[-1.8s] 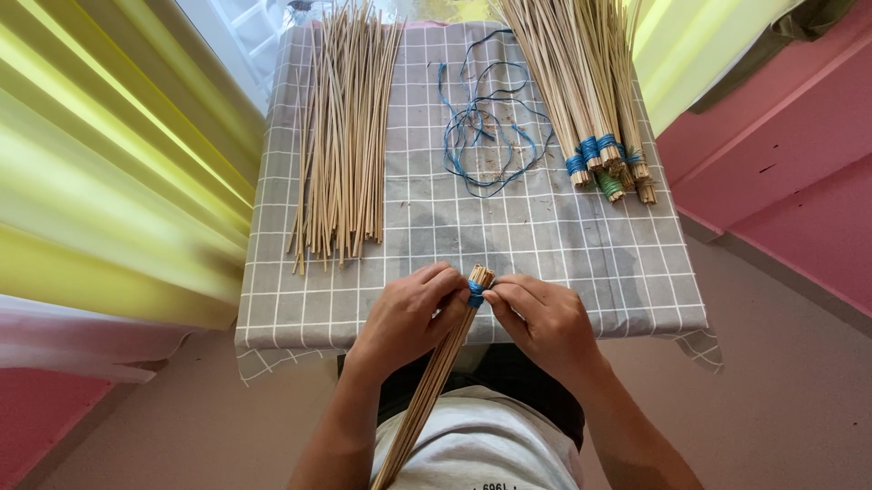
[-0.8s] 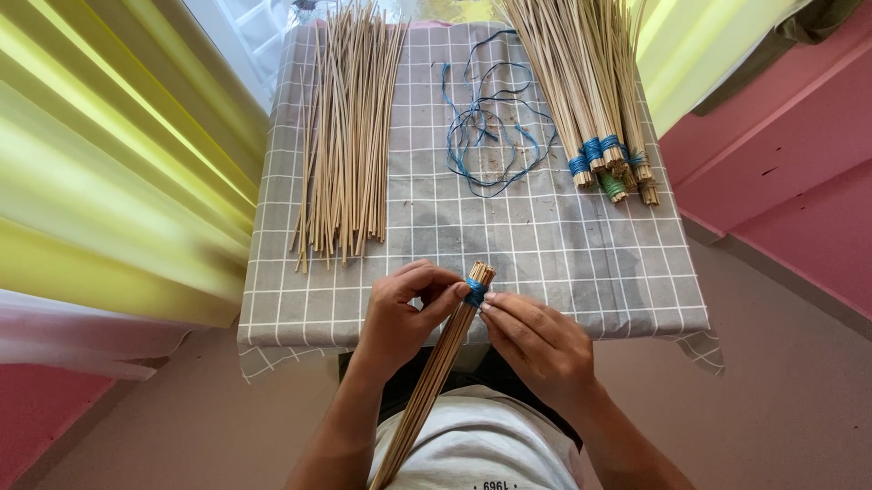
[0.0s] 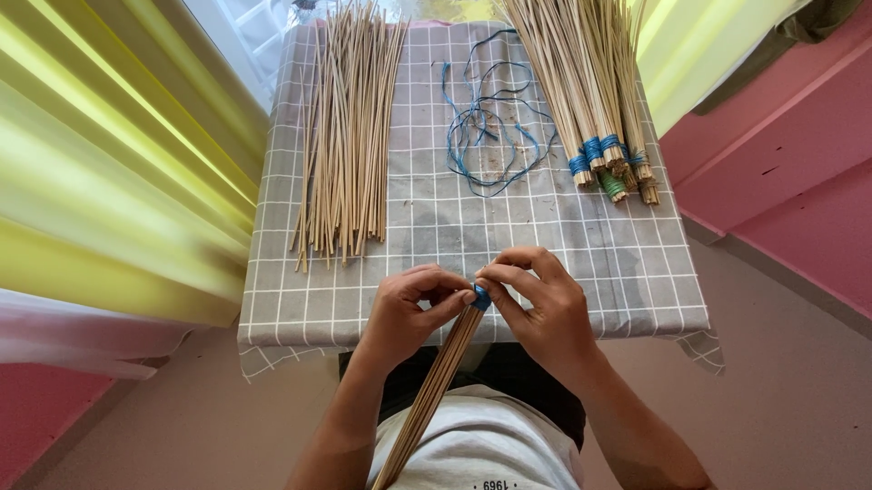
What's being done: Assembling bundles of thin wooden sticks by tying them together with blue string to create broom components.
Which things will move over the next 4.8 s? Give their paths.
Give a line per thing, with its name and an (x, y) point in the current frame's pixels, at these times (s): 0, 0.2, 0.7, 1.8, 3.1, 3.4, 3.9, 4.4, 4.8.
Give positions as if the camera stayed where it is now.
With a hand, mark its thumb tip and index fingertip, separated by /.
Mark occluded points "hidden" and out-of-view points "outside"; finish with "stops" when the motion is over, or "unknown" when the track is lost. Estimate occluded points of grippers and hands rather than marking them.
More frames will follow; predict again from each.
left hand: (471, 290)/(475, 287) (468, 286)/(473, 281) (471, 288)/(474, 286) (472, 287)/(474, 287) (478, 291)/(480, 296) (484, 293)/(488, 296) stops
right hand: (487, 277)/(482, 274) (490, 287)/(489, 278) (490, 294)/(484, 287) (491, 285)/(481, 286) (491, 299)/(491, 287) (498, 304)/(507, 306) (501, 297)/(512, 294) (510, 291)/(505, 282) (491, 319)/(492, 284)

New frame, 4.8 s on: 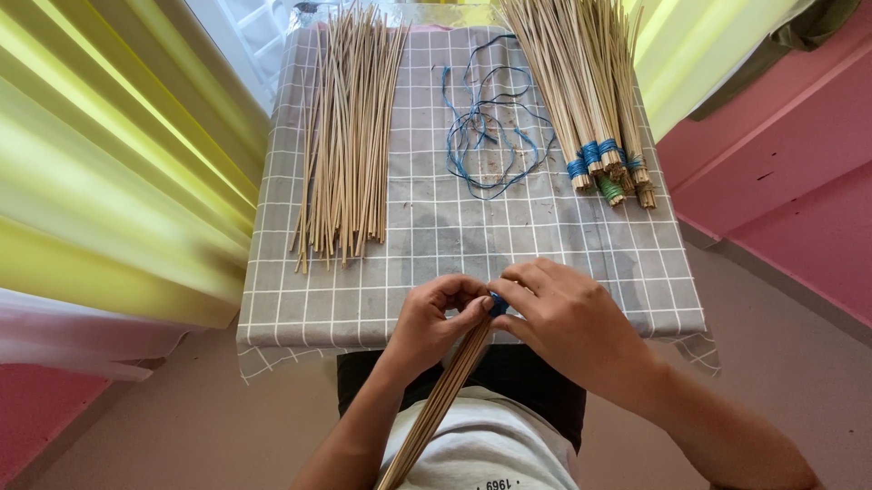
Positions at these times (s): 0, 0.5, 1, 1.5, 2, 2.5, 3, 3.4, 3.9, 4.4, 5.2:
stick bundle tied with blue string: (444, 391) (441, 388) (440, 388) (444, 388) (447, 390) (446, 390) (446, 411) (361, 322) (576, 108) (595, 48) (562, 56)
bunch of blue strings: (490, 131) (490, 131) (490, 131) (490, 131) (490, 131) (490, 131) (490, 131) (490, 131) (490, 131) (490, 131) (456, 108)
left hand: (490, 297)/(494, 295) (483, 295)/(487, 291) (475, 307)/(476, 301) (475, 313)/(465, 315) (480, 317)/(471, 318) (485, 306)/(491, 314) (508, 316)/(509, 324) (575, 457)/(556, 471) (545, 235)/(546, 236) (550, 146)/(544, 127) (407, 95)/(410, 100)
right hand: (491, 319)/(492, 284) (500, 309)/(505, 313) (500, 316)/(502, 302) (498, 317)/(500, 313) (515, 318)/(514, 324) (518, 318)/(514, 317) (491, 362)/(487, 391) (468, 314)/(414, 383) (576, 152)/(566, 151) (579, 68)/(619, 48) (547, 90)/(568, 65)

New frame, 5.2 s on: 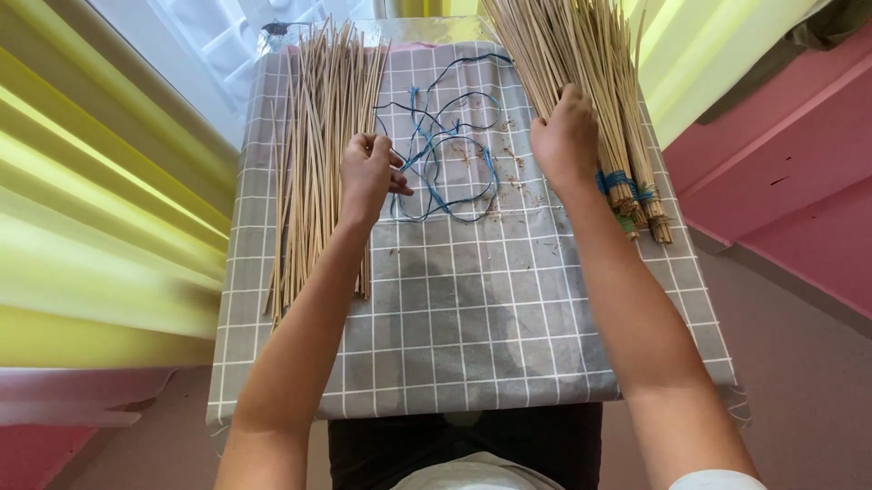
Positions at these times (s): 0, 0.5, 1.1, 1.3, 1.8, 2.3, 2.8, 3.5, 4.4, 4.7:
bunch of blue strings: (439, 157) (442, 159) (445, 165) (447, 164) (453, 164) (436, 107) (487, 128) (471, 162) (499, 171) (514, 175)
left hand: (384, 138)/(388, 142) (442, 203)/(436, 204) (440, 188)/(433, 196) (422, 154)/(408, 149) (439, 151)/(419, 147) (398, 62)/(394, 68) (481, 72)/(471, 75) (433, 107)/(428, 115) (538, 140)/(532, 84) (545, 100)/(544, 112)
right hand: (542, 121)/(565, 92) (518, 134)/(545, 89) (520, 135)/(522, 113) (514, 136)/(519, 115) (505, 160)/(510, 141) (508, 157)/(508, 149) (532, 120)/(502, 118) (538, 129)/(538, 126) unknown

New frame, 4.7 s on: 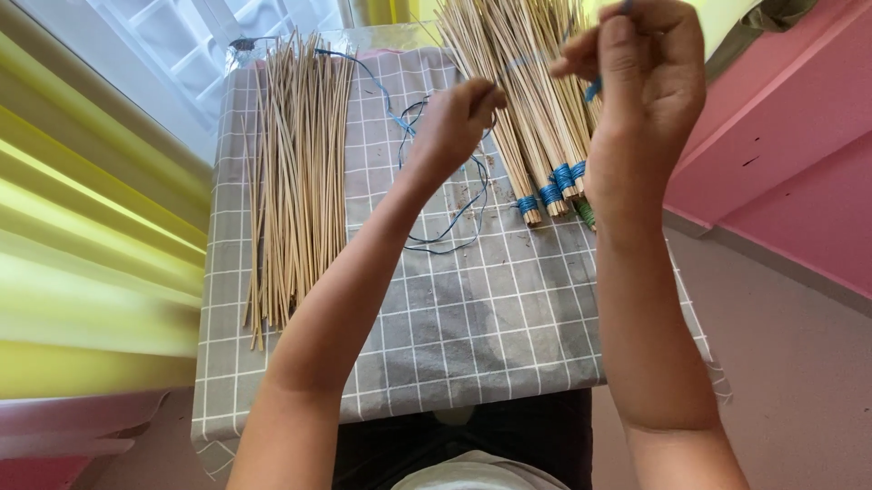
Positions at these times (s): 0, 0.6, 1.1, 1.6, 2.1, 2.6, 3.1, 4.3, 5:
bunch of blue strings: (463, 170) (449, 172) (450, 161) (471, 148) (456, 149) (464, 149) (454, 150) (439, 157) (467, 163)
left hand: (499, 97)/(501, 108) (427, 120)/(414, 131) (396, 104)/(386, 105) outside/(314, 33) outside (422, 62)/(416, 63) (391, 107)/(379, 120) (395, 153)/(391, 152) (372, 196)/(383, 187)
right hand: (602, 31)/(599, 29) (553, 86)/(540, 102) (556, 101)/(540, 114) (591, 101)/(571, 111) (596, 90)/(577, 104) (635, 62)/(615, 75) (516, 151)/(506, 164) (476, 114)/(484, 114) (526, 208)/(552, 213)

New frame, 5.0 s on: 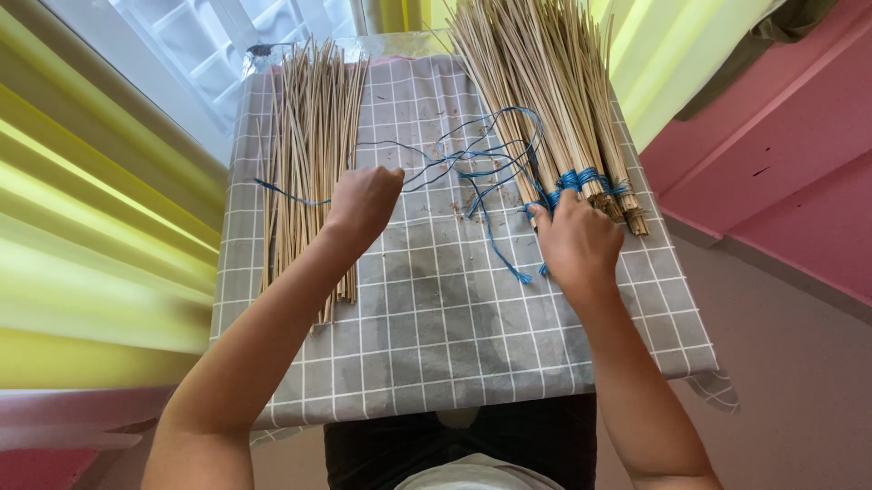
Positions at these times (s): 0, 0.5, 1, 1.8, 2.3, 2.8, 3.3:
bunch of blue strings: (474, 166) (498, 182) (509, 180) (479, 185) (471, 183) (462, 194) (477, 213)
left hand: (379, 197)/(390, 189) (441, 162)/(463, 160) (500, 174)/(490, 182) (399, 143)/(376, 115) (378, 155)/(372, 118) (391, 146)/(397, 141) (473, 161)/(479, 151)
right hand: (532, 212)/(558, 217) (552, 230)/(569, 240) (551, 224)/(558, 230) (535, 178)/(549, 189) (518, 174)/(526, 178) (486, 186)/(497, 189) (509, 162)/(512, 153)

